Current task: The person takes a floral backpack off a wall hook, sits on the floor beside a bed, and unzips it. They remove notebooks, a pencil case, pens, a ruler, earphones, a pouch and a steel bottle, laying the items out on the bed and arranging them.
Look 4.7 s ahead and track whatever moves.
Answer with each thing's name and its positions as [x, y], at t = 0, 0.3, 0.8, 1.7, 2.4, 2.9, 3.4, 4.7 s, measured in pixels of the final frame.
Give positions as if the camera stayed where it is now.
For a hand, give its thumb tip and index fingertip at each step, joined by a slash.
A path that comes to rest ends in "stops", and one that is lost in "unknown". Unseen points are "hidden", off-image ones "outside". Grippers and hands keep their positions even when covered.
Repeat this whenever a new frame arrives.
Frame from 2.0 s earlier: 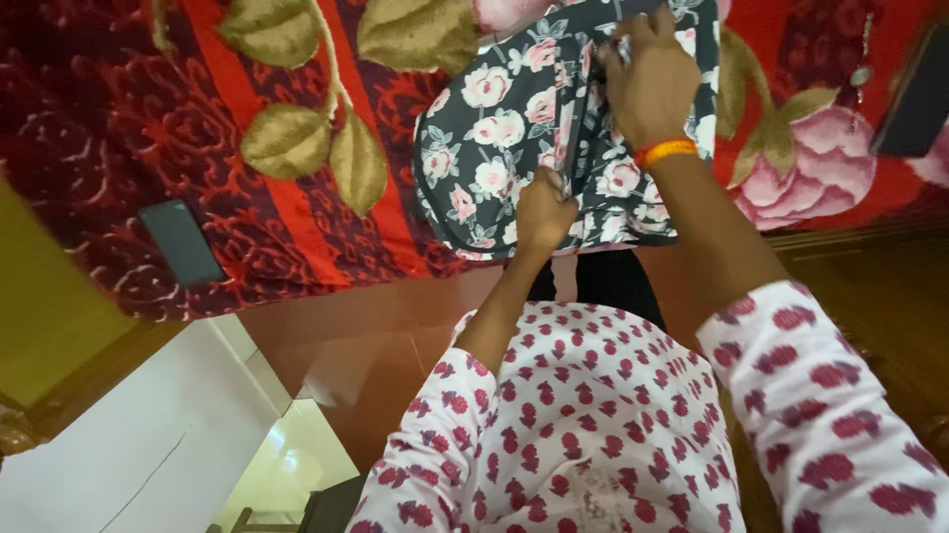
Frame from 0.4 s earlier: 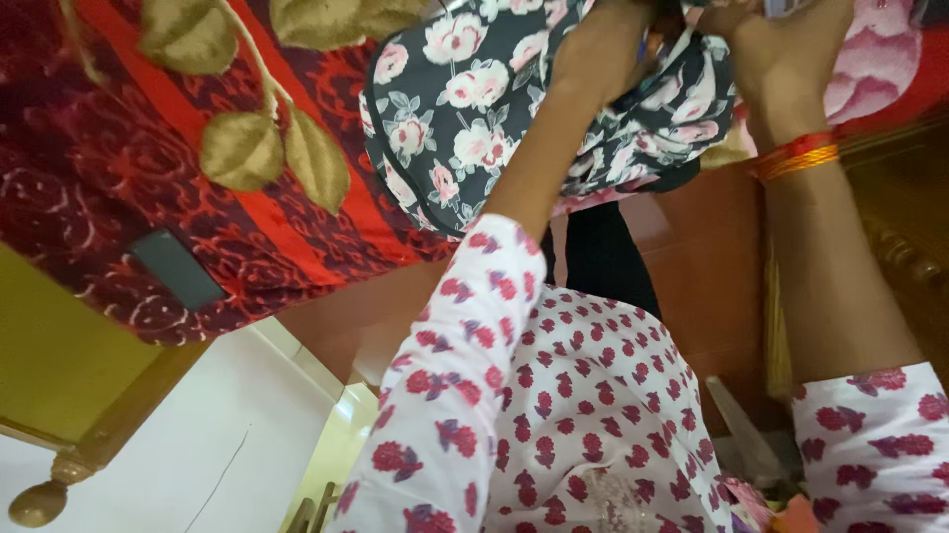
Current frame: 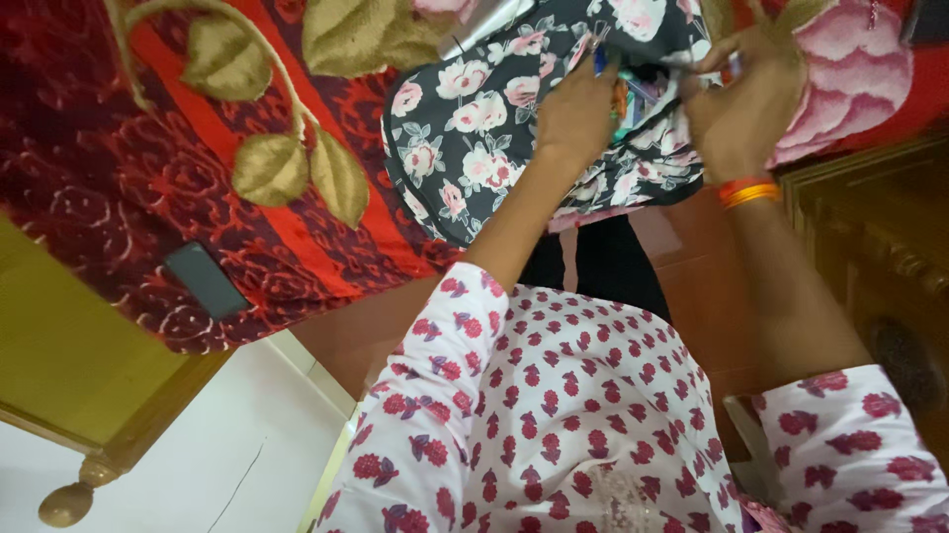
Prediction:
floral backpack: [541, 116] [551, 114] [562, 114] [592, 84] [533, 137] [528, 151] [537, 150] [542, 150]
black earbuds case: hidden hidden [588, 77] [843, 9] [816, 39] stops
round yellow pouch: hidden [584, 80] [593, 76] [610, 68] [586, 92] [579, 102] [576, 123] hidden
small purple and white box: [734, 67] [699, 95] [708, 98] [907, 21] [736, 75] [757, 67] [759, 91] [723, 86]
left hand: [606, 110]/[615, 69] [575, 142]/[596, 76] [585, 82]/[578, 53] [627, 126]/[611, 80] [604, 105]/[570, 67] [582, 137]/[567, 88] [568, 130]/[579, 88] [586, 139]/[584, 122]
right hand: [695, 83]/[709, 76] [673, 100]/[688, 90] [670, 81]/[669, 82] outside [689, 87]/[701, 70] [706, 94]/[720, 78] [704, 102]/[721, 87] [693, 95]/[704, 81]

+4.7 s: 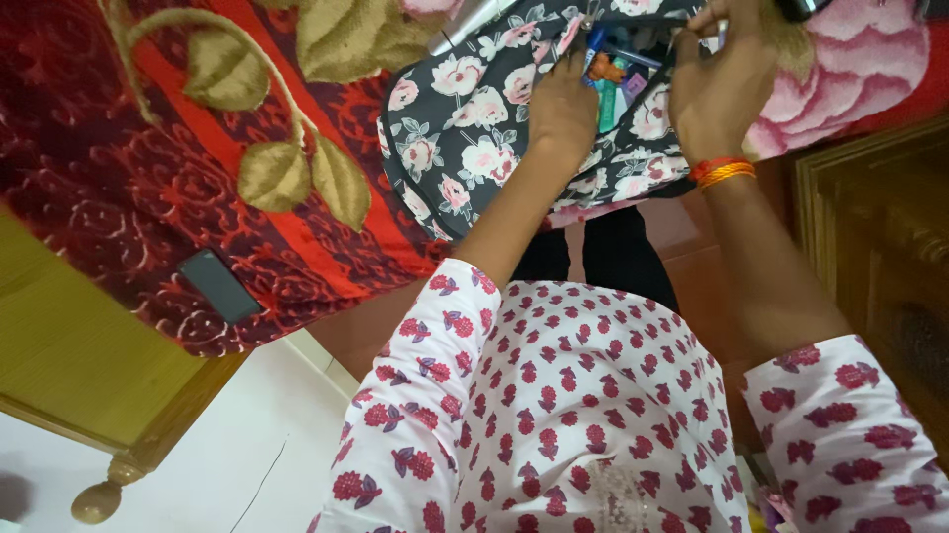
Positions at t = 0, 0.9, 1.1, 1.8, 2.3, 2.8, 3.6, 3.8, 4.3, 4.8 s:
floral backpack: [541, 116] [549, 113] [555, 117] [566, 118] [573, 108] [597, 72] [568, 66] [557, 77] [547, 90] [549, 104]
blue and white pen: [595, 44] [595, 44] [598, 56] [606, 90] [524, 75] [870, 1] [833, 16] stops
round yellow pouch: hidden [573, 87] [581, 86] [613, 83] [613, 83] [613, 83] [613, 83] [613, 83] [593, 63] [616, 98]
small purple and white box: [719, 33] [705, 73] [708, 82] [710, 98] [705, 101] [885, 32] [751, 29] [721, 29] [735, 66] [737, 66]
left hand: [585, 103]/[583, 87] [594, 122]/[596, 120] [615, 57]/[600, 62] [593, 98]/[580, 81] [527, 109]/[526, 100] [688, 97]/[670, 67] [742, 125]/[715, 104] [649, 134]/[658, 103] [631, 114]/[635, 86] [649, 43]/[652, 34]
right hand: [690, 46]/[699, 29] [679, 57]/[686, 61] [670, 69]/[673, 72] [673, 91]/[676, 73] [677, 94]/[676, 76] [835, 17]/[840, 5] [693, 40]/[718, 9] [698, 40]/[714, 27] [706, 66]/[718, 50] [681, 73]/[706, 59]

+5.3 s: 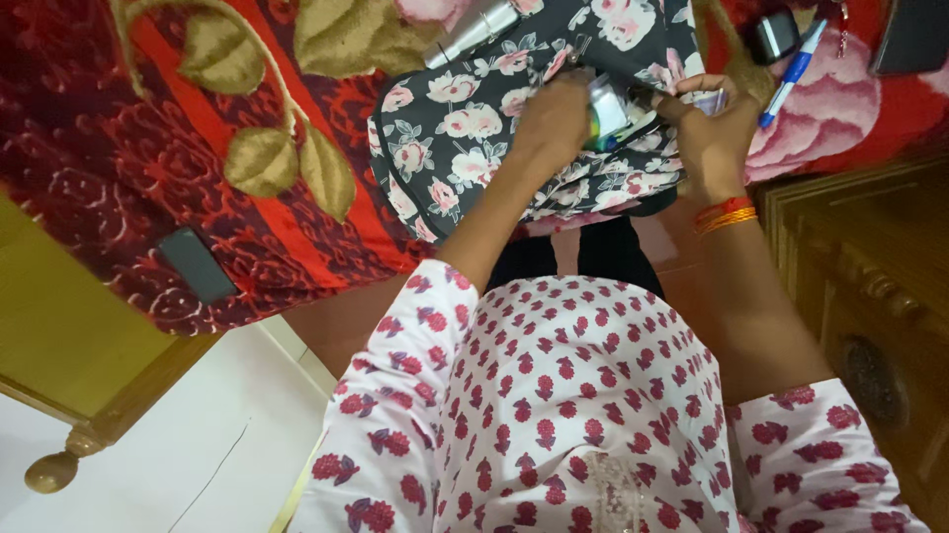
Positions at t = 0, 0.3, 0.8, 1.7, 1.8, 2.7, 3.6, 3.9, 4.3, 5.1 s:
purple pen: hidden [582, 90] [567, 102] [544, 98] [539, 55] [543, 75] [520, 1] outside outside [699, 49]
orange keychain with key: hidden [587, 102] hidden hidden hidden [564, 98] [675, 111] [723, 81] outside outside
small purple and white box: [707, 101] [698, 111] [686, 117] [661, 136] [660, 134] hidden [729, 139] [773, 124] [833, 35] [801, 90]
left hand: [577, 106]/[584, 79] [562, 113]/[582, 83] [540, 127]/[540, 123] [555, 126]/[566, 116] [562, 92]/[575, 88] [511, 120]/[523, 92] [534, 14]/outside [509, 6]/[519, 8] outside [759, 58]/[723, 118]
right hand: [660, 100]/[679, 91] [648, 107]/[666, 101] [650, 106]/[666, 102] [626, 121]/[632, 106] [625, 118]/[630, 104] [575, 113]/[572, 95] [658, 123]/[683, 120] [719, 101]/[730, 90] [784, 13]/[789, 14] [821, 43]/[797, 30]

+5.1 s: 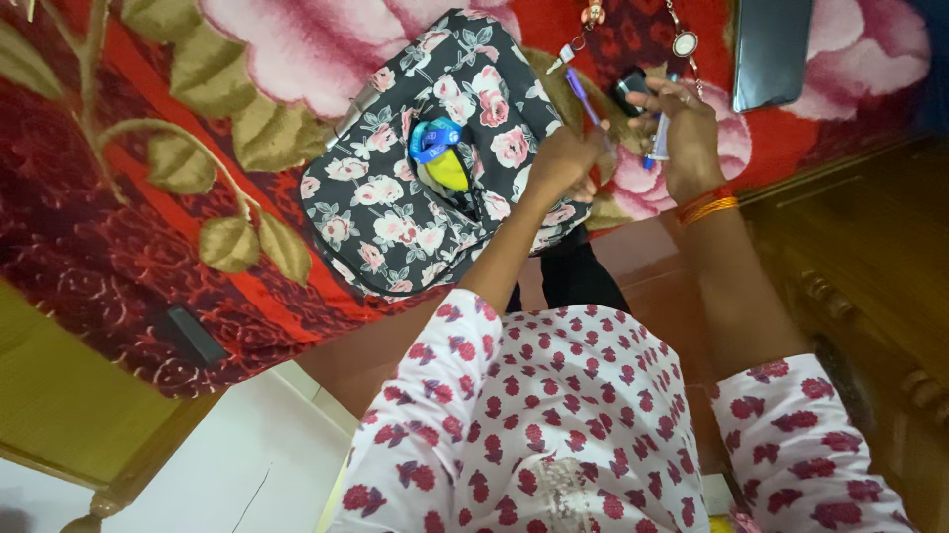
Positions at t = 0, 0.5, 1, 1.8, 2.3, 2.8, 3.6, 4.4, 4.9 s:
floral backpack: [448, 163] [449, 164] [451, 186] [439, 204] [435, 205] [421, 213] [434, 200] [437, 209] [438, 210]
purple pen: [584, 99] [603, 123] stops
small purple and white box: [663, 133] [646, 120] [607, 146] [548, 188] [542, 186] [496, 201] [520, 231] stops
blue lanyard: [433, 139] [433, 139] [431, 120] [443, 154] [435, 152] [435, 155] [437, 161] hidden hidden
left hand: [607, 117]/[593, 168] [469, 182]/[469, 173] [442, 184]/[451, 149] [466, 191]/[490, 175] [444, 194]/[476, 182] [457, 187]/[465, 175] [451, 187]/[453, 175] [461, 203]/[467, 205] [459, 211]/[461, 203]
right hand: [666, 93]/[648, 82] [620, 111]/[613, 100] [462, 196]/[484, 176] [521, 193]/[521, 187] [508, 185]/[513, 181] [467, 206]/[476, 200] [487, 226]/[495, 212] [485, 231]/[493, 223] [488, 232]/[496, 221]

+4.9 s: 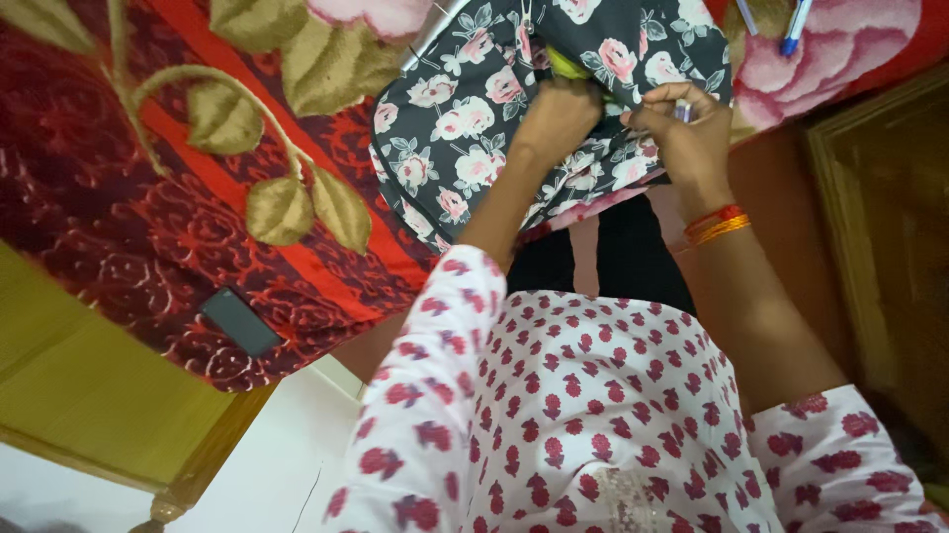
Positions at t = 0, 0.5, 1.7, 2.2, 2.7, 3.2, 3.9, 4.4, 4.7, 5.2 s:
floral backpack: [549, 116] [560, 103] [590, 5] [560, 26] [539, 53] [530, 65] [533, 74] [524, 67] [529, 77] [543, 162]
green sticky note strip: hidden [562, 109] outside outside stops
small purple and white box: [684, 111] [700, 94] hidden outside hidden hidden hidden hidden hidden hidden
left hand: [583, 106]/[584, 97] [571, 119]/[573, 87] outside [626, 89]/[612, 41] [662, 148]/[668, 127] [510, 71]/[513, 43] [495, 35]/outside [447, 11]/outside [417, 142]/[371, 131] [452, 186]/[387, 128]
right hand: [635, 118]/[647, 101] [647, 108]/[662, 85] outside outside [562, 83]/[567, 81] [571, 65]/[562, 52] outside [591, 121]/[591, 111] [533, 210]/[505, 173] [688, 214]/[664, 176]

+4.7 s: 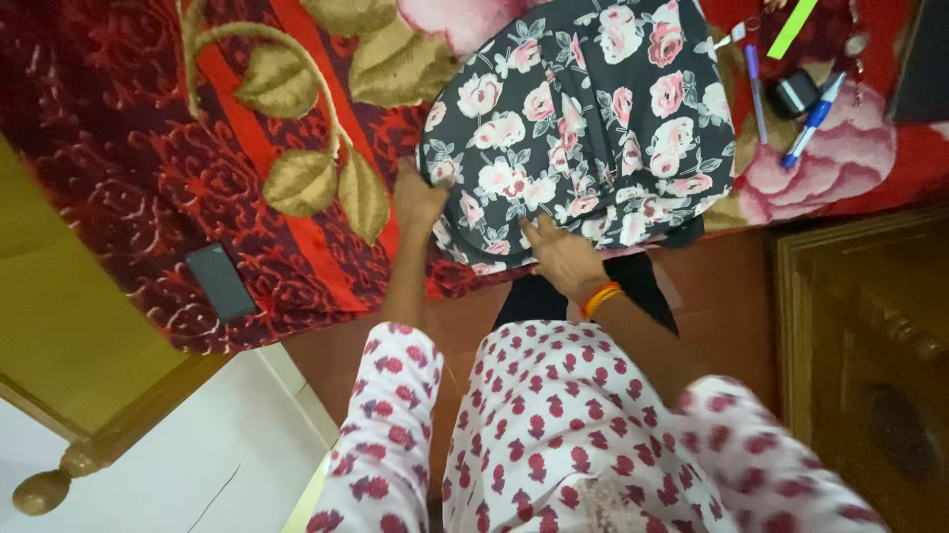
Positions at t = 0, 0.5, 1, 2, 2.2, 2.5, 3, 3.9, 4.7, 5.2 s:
floral backpack: [575, 141] [598, 216] [601, 266] [617, 330] [624, 350] [626, 334] [608, 338] [597, 247] [596, 233] [604, 242]
peach pencil case: hidden hidden hidden hidden hidden hidden hidden hidden outside [684, 28]
small purple and white box: hidden hidden hidden [590, 345] [597, 349] [607, 356] [828, 392] hidden [732, 49] [654, 254]
left hand: [460, 168]/[420, 147] [510, 216]/[466, 151] [435, 245]/[441, 220] [529, 316]/[520, 311] [524, 326]/[535, 304] [529, 289]/[539, 274] [617, 307]/[655, 278] [724, 23]/[712, 1] [607, 82]/[630, 74] [597, 155]/[635, 82]
right hand: [549, 256]/[532, 216] [703, 290]/[693, 254] [758, 268]/[744, 238] [552, 363]/[568, 316] [534, 342]/[555, 328] [581, 342]/[580, 320] [754, 376]/[740, 355] [529, 214]/[519, 211] outside [645, 250]/[625, 257]

